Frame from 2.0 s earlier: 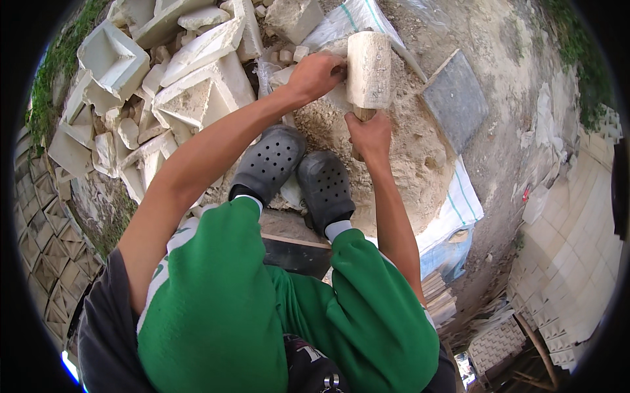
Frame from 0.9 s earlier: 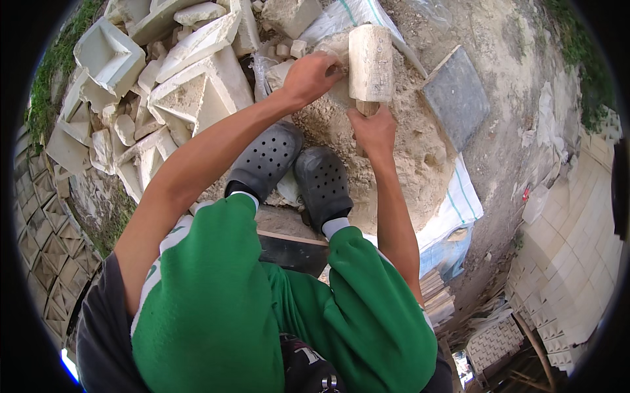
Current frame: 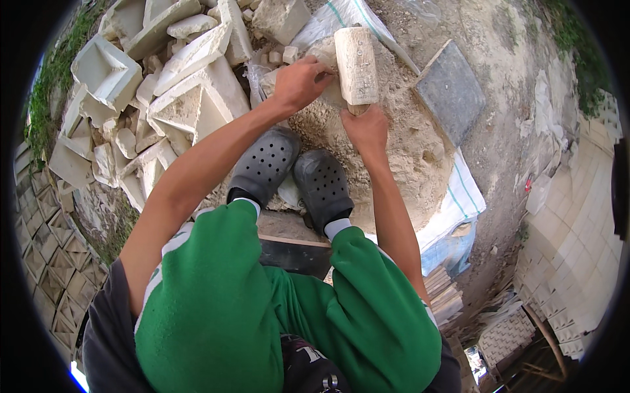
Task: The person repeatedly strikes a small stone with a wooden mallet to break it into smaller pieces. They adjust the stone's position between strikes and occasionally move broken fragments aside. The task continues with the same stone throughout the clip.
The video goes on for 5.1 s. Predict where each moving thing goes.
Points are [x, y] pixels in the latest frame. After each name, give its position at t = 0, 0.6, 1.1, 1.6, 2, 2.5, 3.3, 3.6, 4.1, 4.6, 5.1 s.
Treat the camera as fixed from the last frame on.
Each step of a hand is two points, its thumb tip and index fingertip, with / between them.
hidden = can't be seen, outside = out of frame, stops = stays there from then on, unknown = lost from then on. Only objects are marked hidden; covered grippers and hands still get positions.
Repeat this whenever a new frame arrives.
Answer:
wooden mallet: [357, 72] [389, 78] [366, 72] [368, 71] [356, 71] [361, 67] [360, 74] [379, 69] [374, 70] [385, 84] [378, 75]
left hand: [331, 79]/[328, 73] [343, 71]/[341, 65] [331, 78]/[329, 72] [328, 77]/[323, 71] [334, 79]/[330, 76] [328, 73]/[329, 56] [326, 70]/[326, 60] [328, 78]/[327, 70] [324, 74]/[325, 68] [330, 77]/[328, 71] [327, 76]/[330, 66]
right hand: [345, 110]/[363, 107] [364, 114]/[371, 119] [349, 113]/[366, 111] [349, 113]/[366, 112] [347, 113]/[365, 113] [348, 108]/[364, 106] [347, 112]/[365, 110] [350, 111]/[365, 110] [347, 113]/[364, 111] [361, 122]/[371, 124] [356, 115]/[368, 116]

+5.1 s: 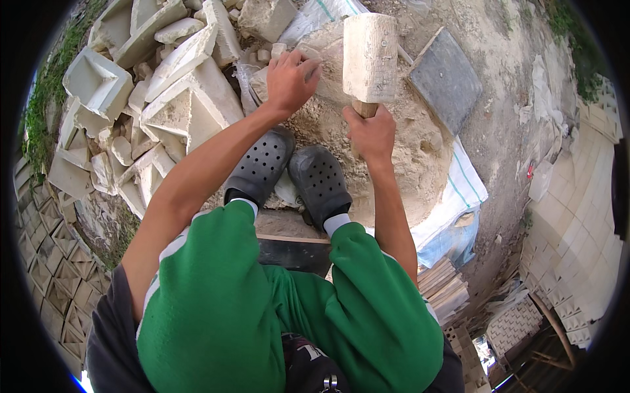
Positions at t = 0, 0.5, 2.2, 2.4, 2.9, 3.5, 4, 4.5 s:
wooden mallet: [369, 66] [371, 69] [350, 65] [353, 54] [349, 44] [373, 71] [370, 62] [358, 47]
left hand: [317, 71]/[320, 60] [330, 76]/[328, 73] [312, 67]/[312, 59] [314, 67]/[314, 59] [312, 72]/[314, 61] [323, 83]/[315, 55] [322, 86]/[323, 61] [311, 83]/[309, 58]
right hand: [348, 108]/[362, 109] [349, 111]/[362, 114] [333, 107]/[354, 107] [337, 99]/[357, 97] [336, 90]/[355, 88] [351, 111]/[361, 112] [346, 106]/[360, 106] [335, 92]/[356, 90]

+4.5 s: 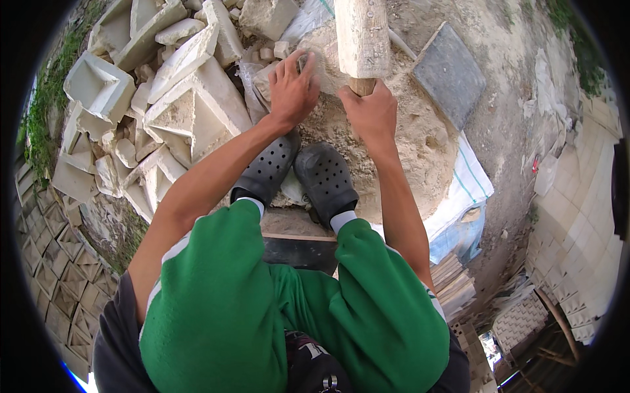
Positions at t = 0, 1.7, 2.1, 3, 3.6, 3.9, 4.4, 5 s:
wooden mallet: [362, 43] [356, 71] [388, 74] [411, 110] [420, 121] [419, 123] stops
left hand: [315, 80]/[312, 55] [320, 73]/[319, 48] [320, 68]/[318, 44] [351, 81]/[340, 44] [361, 117]/[356, 78] [362, 91]/[354, 50] [366, 95]/[360, 54] [328, 104]/[321, 101]
right hand: [340, 89]/[361, 87] [351, 116]/[368, 115] [356, 117]/[369, 115] [384, 140]/[388, 146] [391, 148]/[390, 151] stops

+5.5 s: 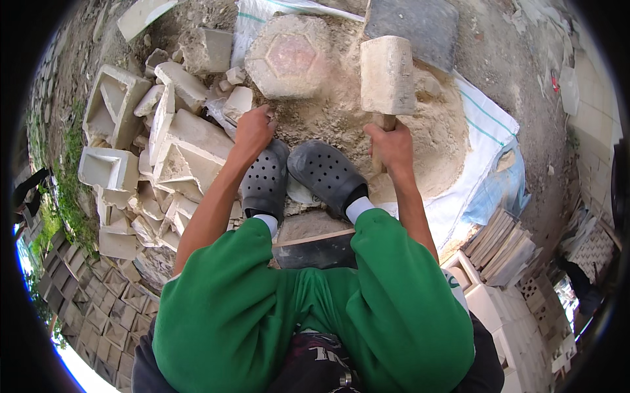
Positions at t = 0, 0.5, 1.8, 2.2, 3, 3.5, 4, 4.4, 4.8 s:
wooden mallet: [387, 84] [369, 85] [372, 87] [372, 83] [320, 33] [332, 33] [332, 36] [324, 35] [312, 40]
small stone: hidden hidden [283, 89] [288, 57] [279, 63] [289, 60] stops
left hand: [273, 123]/[271, 112] [275, 125]/[273, 119] [292, 93]/[293, 84] [292, 64]/[290, 52] [283, 67]/[279, 60] [286, 66]/[283, 59] stops
right hand: [369, 126]/[373, 127] [358, 129]/[365, 131] [358, 127]/[367, 129] [359, 128]/[371, 129] [320, 88]/[337, 81] [318, 93]/[337, 88] [323, 89]/[338, 79] stops

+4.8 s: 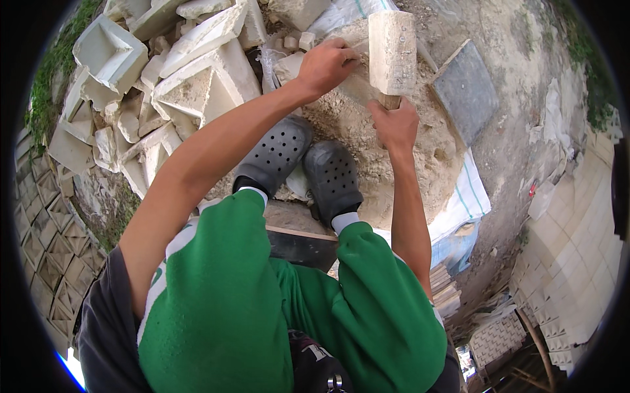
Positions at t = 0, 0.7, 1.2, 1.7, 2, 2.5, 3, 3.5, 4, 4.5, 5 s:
wooden mallet: [392, 59] [399, 63] [395, 59] [392, 61] [401, 53] [402, 59] [400, 65] [395, 65] [384, 71] [382, 77] [392, 81]
left hand: [358, 62]/[358, 57] [360, 61]/[355, 56] [355, 59]/[354, 55] [354, 61]/[355, 53] [353, 64]/[354, 59] [341, 55]/[343, 42] [347, 56]/[347, 51] [349, 61]/[342, 56] [347, 59]/[343, 56] [349, 62]/[347, 57] [351, 60]/[350, 53]
right hand: [373, 102]/[387, 102] [369, 102]/[384, 104] [369, 98]/[382, 99] [368, 98]/[383, 98] [373, 97]/[386, 99] [373, 101]/[386, 105] [373, 105]/[385, 106] [368, 105]/[386, 105] [369, 110]/[384, 112] [356, 112]/[360, 113] [367, 114]/[381, 109]

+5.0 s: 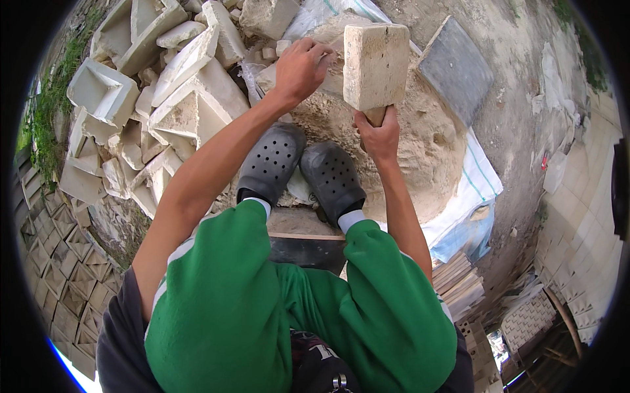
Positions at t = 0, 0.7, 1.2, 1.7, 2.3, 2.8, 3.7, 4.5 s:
wooden mallet: [376, 73] [368, 72] [376, 76] [385, 80] [384, 72] [377, 75] [363, 79] [363, 72]
left hand: [330, 59]/[329, 52] [321, 64]/[318, 58] [326, 67]/[325, 59] [332, 64]/[329, 59] [319, 45]/[317, 39] [322, 74]/[320, 67] [324, 87]/[320, 82] [313, 66]/[308, 62]
right hand: [356, 109]/[370, 102] [360, 112]/[378, 105] [362, 114]/[379, 109] [369, 118]/[380, 120] [364, 111]/[382, 103] [359, 111]/[378, 102] [359, 117]/[377, 107] [358, 108]/[378, 99]

